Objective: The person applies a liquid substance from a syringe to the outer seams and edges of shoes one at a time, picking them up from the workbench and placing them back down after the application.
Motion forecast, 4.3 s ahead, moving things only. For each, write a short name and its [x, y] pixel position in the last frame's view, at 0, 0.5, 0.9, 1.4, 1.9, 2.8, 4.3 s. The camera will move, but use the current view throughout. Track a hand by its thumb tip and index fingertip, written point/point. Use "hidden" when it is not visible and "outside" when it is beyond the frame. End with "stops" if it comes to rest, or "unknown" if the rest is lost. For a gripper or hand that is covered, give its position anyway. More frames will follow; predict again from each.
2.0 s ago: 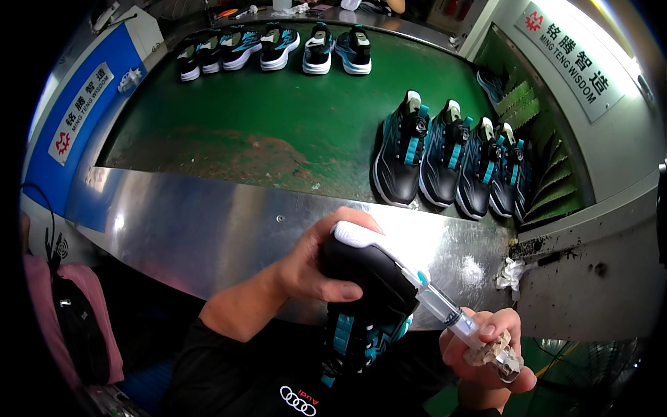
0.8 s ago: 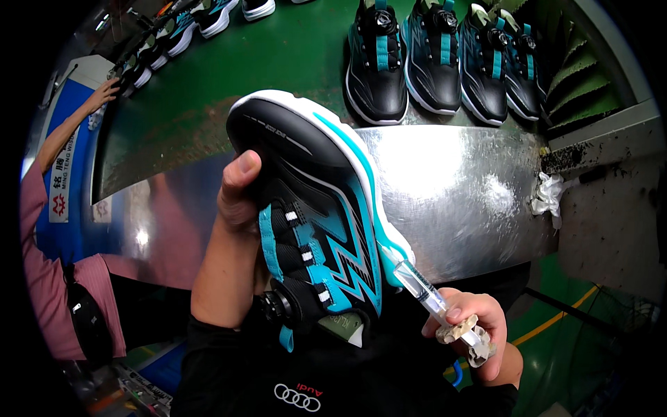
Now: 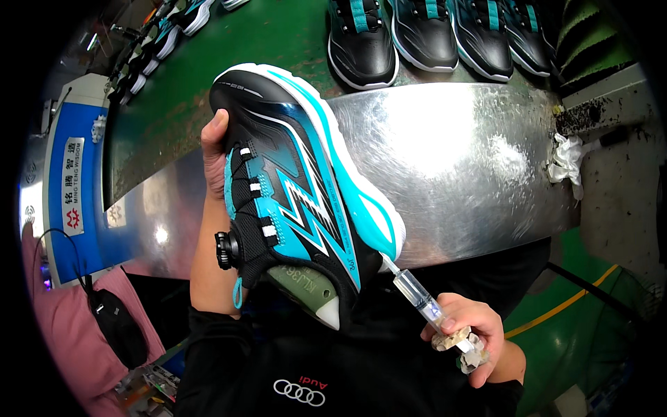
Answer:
clear syringe with taped grip: [428, 306] [422, 293] [407, 283] [402, 292] [403, 306] [488, 383] [476, 345]
black and teal sneaker: [302, 193] [291, 203] [279, 214] [296, 236] [321, 233] [376, 233] [402, 195]
left hand: [210, 114]/[255, 88] [207, 135]/[237, 122] [189, 203]/[203, 185] [222, 279]/[235, 252] [289, 329]/[312, 273] [404, 311]/[427, 295] [448, 268]/[479, 250]
right hand: [470, 393]/[437, 327] [449, 375]/[428, 311] [418, 366]/[409, 298] [410, 375]/[404, 311] [412, 397]/[406, 329] outside [432, 381]/[450, 373]

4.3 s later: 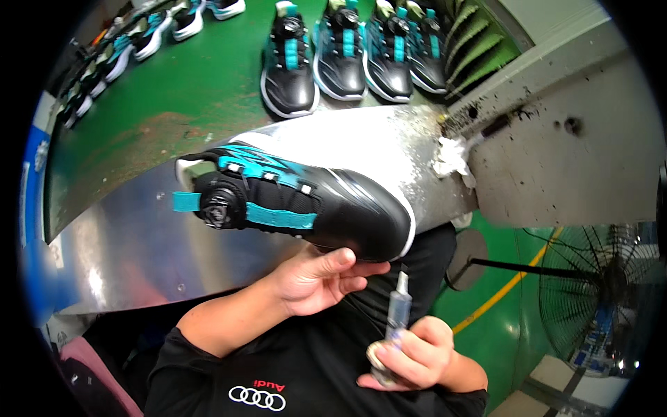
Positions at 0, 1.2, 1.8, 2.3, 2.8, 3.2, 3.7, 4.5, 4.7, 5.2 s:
clear syringe with taped grip: [396, 323] [373, 182] [386, 176] [386, 174] [374, 183] [370, 187] [374, 183] [377, 184] [375, 183] [381, 183]
black and teal sneaker: [297, 198] [267, 56] [257, 56] stops
black and teal sneaker: hidden hidden hidden hidden hidden hidden [89, 140] [98, 150] [98, 149] [166, 176]
left hand: [345, 254]/[372, 238] [233, 89]/[238, 98] [216, 156]/[208, 131] [209, 150]/[212, 152] [207, 157]/[207, 150] [230, 165]/[220, 137] [234, 164]/[220, 137] [65, 197]/[74, 199] [66, 187]/[71, 193] [142, 221]/[156, 232]
right hand: [366, 366]/[377, 351] [345, 226]/[365, 189] [352, 210]/[377, 178] [353, 215]/[379, 180] [343, 231]/[368, 193] [347, 236]/[363, 198] [347, 232]/[369, 193] [349, 231]/[372, 193] [346, 229]/[369, 192] [357, 230]/[378, 192]

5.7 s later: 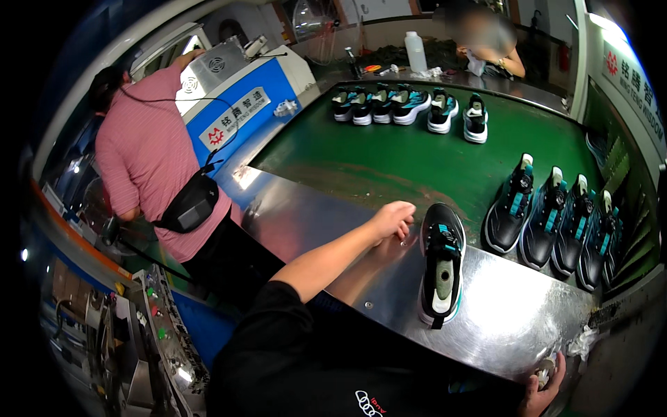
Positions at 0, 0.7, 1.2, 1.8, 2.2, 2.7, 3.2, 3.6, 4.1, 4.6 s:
clear syringe with taped grip: [548, 365] [554, 360] [558, 347] [525, 329] [518, 322] [516, 320] [513, 321] [505, 329] [486, 351] [473, 377]
black and teal sneaker: [442, 263] [479, 270] [467, 296] [456, 317] [455, 319] [453, 313] [450, 297] [445, 285] [446, 280] [450, 279]
left hand: [411, 207]/[415, 212] [486, 222]/[492, 213] [465, 272]/[485, 235] [446, 307]/[475, 255] [443, 313]/[474, 258] [443, 301]/[470, 249] [441, 274]/[463, 228] [439, 249]/[466, 228] [435, 227]/[461, 222] [439, 212]/[465, 219]
right hand: [532, 374]/[556, 354] [539, 382]/[558, 362] [555, 416]/[555, 364] [583, 388]/[540, 337] [576, 378]/[535, 326] [570, 383]/[530, 327] [549, 397]/[524, 332] [525, 401]/[511, 339] outside/[488, 361] outside/[474, 387]

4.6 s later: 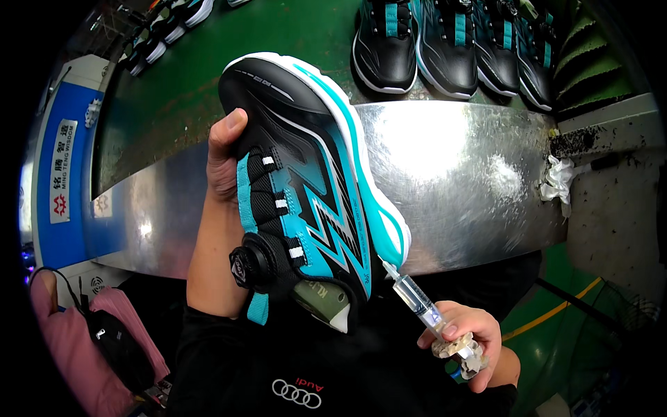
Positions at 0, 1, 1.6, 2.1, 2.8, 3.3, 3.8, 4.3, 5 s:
clear syringe with taped grip: [430, 315] [415, 291] [401, 290] [412, 303] [458, 380] [489, 381] [474, 366] [462, 354] [510, 315]
black and teal sneaker: [310, 190] [291, 206] [285, 230] [326, 243] [355, 248] [391, 241] [408, 238] [410, 223] [371, 234]
left hand: [221, 111]/[279, 87] [207, 148]/[235, 138] [197, 252]/[203, 242] [267, 332]/[286, 273] [362, 335]/[392, 312] [415, 310]/[434, 294] [437, 296]/[457, 280] [449, 289]/[473, 267] [374, 311]/[409, 285]
right hand: [471, 398]/[438, 334] [429, 369]/[419, 311] [407, 369]/[404, 308] [413, 384]/[413, 324] outside/[454, 410] outside/[475, 412] [431, 414]/[455, 390] [427, 378]/[443, 371] [443, 356]/[485, 339]

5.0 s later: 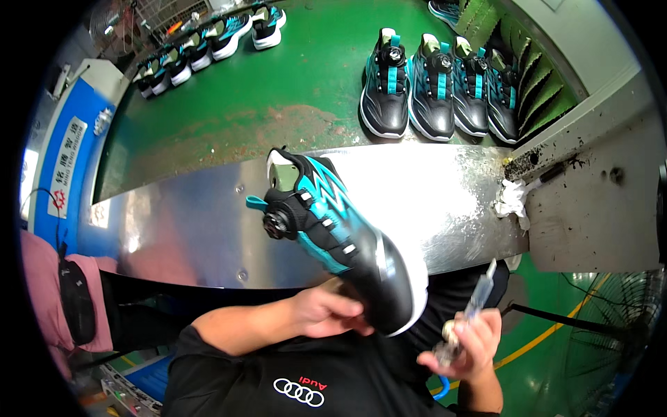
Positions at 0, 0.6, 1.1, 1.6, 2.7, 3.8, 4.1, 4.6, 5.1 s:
clear syringe with taped grip: [472, 308] [442, 216] [446, 215] [450, 215] [469, 237] [450, 212] stops
black and teal sneaker: [342, 240] [329, 133] [359, 87] stops
left hand: [347, 308]/[377, 289] [277, 177]/[291, 160] [310, 116]/[303, 126] [364, 210]/[363, 217] [375, 217]/[377, 215] [366, 215]/[365, 221] [353, 208]/[354, 180] [338, 143]/[347, 106] [330, 142]/[337, 100]
right hand: [416, 355]/[451, 329] [415, 249]/[436, 219] [415, 250]/[438, 220] [416, 251]/[441, 221] [442, 276]/[471, 237] [415, 247]/[443, 217] [413, 247]/[442, 217] [414, 245]/[442, 216] [419, 246]/[446, 218]

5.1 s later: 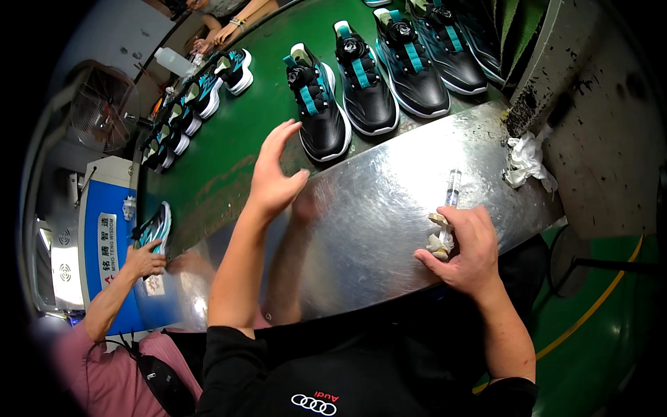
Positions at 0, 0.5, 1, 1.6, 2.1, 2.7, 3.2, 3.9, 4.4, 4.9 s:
clear syringe with taped grip: [450, 202] [457, 209] [454, 205] [451, 203] [474, 220] [463, 249] [354, 319] [306, 321] [308, 309] [352, 284]
black and teal sneaker: [153, 235] [153, 235] [173, 219] [197, 236] [302, 226] [311, 226] [301, 275] [318, 291] [311, 281] [286, 264]
left hand: [306, 172]/[296, 129] [215, 214]/[219, 216] [165, 246]/[177, 246] [168, 246]/[184, 255] [246, 237]/[256, 243] [253, 180]/[261, 157] [255, 280]/[246, 209] [283, 308]/[259, 239] [271, 293]/[253, 223] [237, 262]/[239, 196]
right hand: [422, 250]/[442, 213] [429, 249]/[451, 209] [431, 246]/[450, 206] [426, 249]/[444, 211] [452, 266]/[475, 219] [450, 323]/[464, 254] outside/[367, 353] outside/[315, 345] outside/[320, 337] [449, 398]/[360, 298]

